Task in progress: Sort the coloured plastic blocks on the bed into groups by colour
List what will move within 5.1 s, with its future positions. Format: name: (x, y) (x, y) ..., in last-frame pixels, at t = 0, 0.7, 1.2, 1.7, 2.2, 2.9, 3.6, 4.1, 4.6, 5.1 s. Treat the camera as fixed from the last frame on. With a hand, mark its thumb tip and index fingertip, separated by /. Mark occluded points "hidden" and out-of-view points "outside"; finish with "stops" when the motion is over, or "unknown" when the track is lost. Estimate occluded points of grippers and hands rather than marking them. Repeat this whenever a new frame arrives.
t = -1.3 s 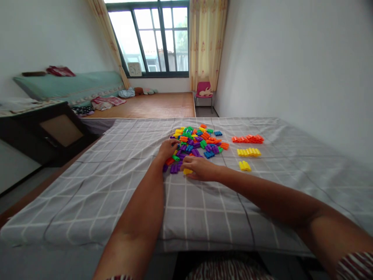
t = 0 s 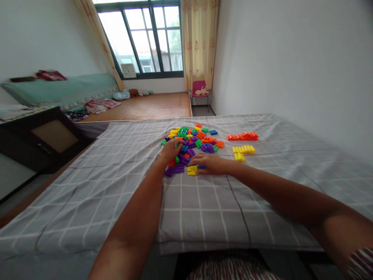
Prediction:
yellow plastic block: (192, 170) (250, 149) (248, 154) stops
small blue plastic block: hidden hidden hidden hidden hidden (193, 162) (211, 143) (266, 135) (274, 138) (230, 127)
right hand: (199, 173)/(191, 168) (247, 154)/(245, 147) (246, 159)/(243, 154) (236, 156)/(234, 152) (206, 155)/(199, 154) (194, 167)/(192, 162) (210, 148)/(208, 142) (267, 135)/(269, 135) (275, 136)/(279, 136) (230, 126)/(232, 125)

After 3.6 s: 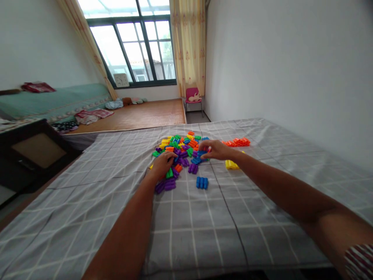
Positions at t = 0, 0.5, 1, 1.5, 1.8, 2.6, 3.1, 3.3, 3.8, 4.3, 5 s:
small blue plastic block: (201, 154) (258, 141) (266, 143) (222, 134) stops
small blue plastic block: hidden hidden hidden hidden hidden hidden hidden hidden (169, 153) (229, 127) (228, 136)
left hand: (172, 159)/(178, 157) (173, 158)/(177, 157) (173, 158)/(177, 157) (172, 159)/(178, 157) (173, 160)/(178, 158) (159, 158)/(163, 152) (163, 161)/(165, 154) (164, 159)/(165, 152) (169, 154)/(169, 147) (162, 155)/(167, 153) (161, 155)/(166, 153)
right hand: (201, 159)/(200, 152) (259, 140)/(261, 140) (267, 141)/(270, 141) (222, 133)/(225, 132) (222, 134)/(226, 134) (183, 158)/(178, 157) (184, 149)/(179, 149) (177, 150)/(172, 150) (172, 155)/(171, 152) (227, 130)/(228, 129) (227, 135)/(228, 135)

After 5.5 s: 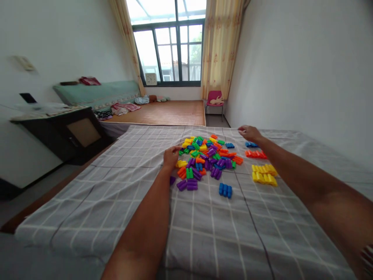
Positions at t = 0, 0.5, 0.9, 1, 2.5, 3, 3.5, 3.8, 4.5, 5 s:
small blue plastic block: hidden hidden (199, 151) (200, 151) hidden (253, 142) stops
orange plastic block: (200, 160) (200, 160) (200, 160) (200, 160) (200, 160) (200, 160) (200, 160) (200, 160) (203, 172) (205, 171)
right hand: (237, 133)/(237, 130) (188, 151)/(189, 148) (200, 152)/(198, 150) (201, 154)/(199, 151) (223, 145)/(220, 144) (212, 145)/(206, 142) (206, 154)/(203, 154) (199, 153)/(198, 153) (203, 177)/(200, 173) (204, 176)/(203, 174)

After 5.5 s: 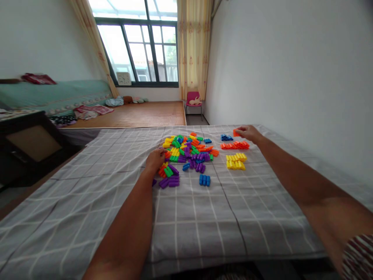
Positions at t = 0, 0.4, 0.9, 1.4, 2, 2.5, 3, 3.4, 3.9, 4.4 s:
orange plastic block: (237, 133) (233, 141) (226, 150) stops
orange plastic block: (207, 149) (207, 149) (207, 149) (207, 149) (203, 148) (210, 141) (235, 148) stops
right hand: (232, 132)/(234, 134) (230, 141)/(233, 141) (226, 147)/(228, 148) (226, 151)/(227, 150) (200, 149)/(202, 146) (211, 140)/(212, 141) (236, 146)/(238, 147) (237, 147)/(239, 148) (237, 153)/(239, 154) (235, 154)/(238, 156)

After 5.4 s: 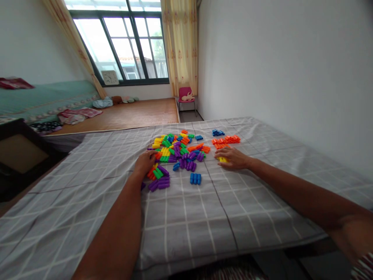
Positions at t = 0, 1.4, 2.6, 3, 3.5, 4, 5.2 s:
orange plastic block: (206, 149) (206, 149) (206, 149) (206, 149) (206, 149) (206, 149) (231, 137)
orange plastic block: (199, 146) (199, 146) (199, 146) (203, 139) (236, 142) (232, 146) (232, 145)
right hand: (219, 165)/(215, 159) (237, 161)/(229, 149) (215, 151)/(208, 147) (204, 141)/(203, 140) (232, 145)/(235, 141) (236, 149)/(237, 147) (227, 139)/(227, 139)

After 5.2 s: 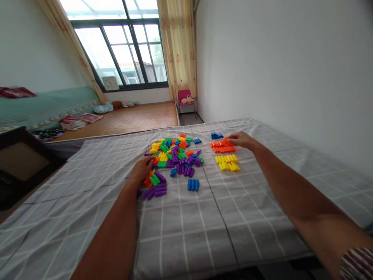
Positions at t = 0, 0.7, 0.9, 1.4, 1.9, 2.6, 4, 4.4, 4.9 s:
orange plastic block: (230, 140) (238, 147) stops
orange plastic block: (183, 145) (183, 145) (183, 145) (183, 145) (196, 142) (242, 145) (237, 151) stops
purple plastic block: hidden hidden hidden hidden hidden (189, 173) (189, 173) (176, 173) (169, 179)
right hand: (226, 142)/(225, 142) (241, 145)/(243, 147) (241, 138)/(241, 138) (187, 146)/(184, 143) (197, 142)/(198, 138) (240, 145)/(242, 145) (188, 166)/(184, 163) (172, 172)/(169, 171) (171, 184)/(167, 177)

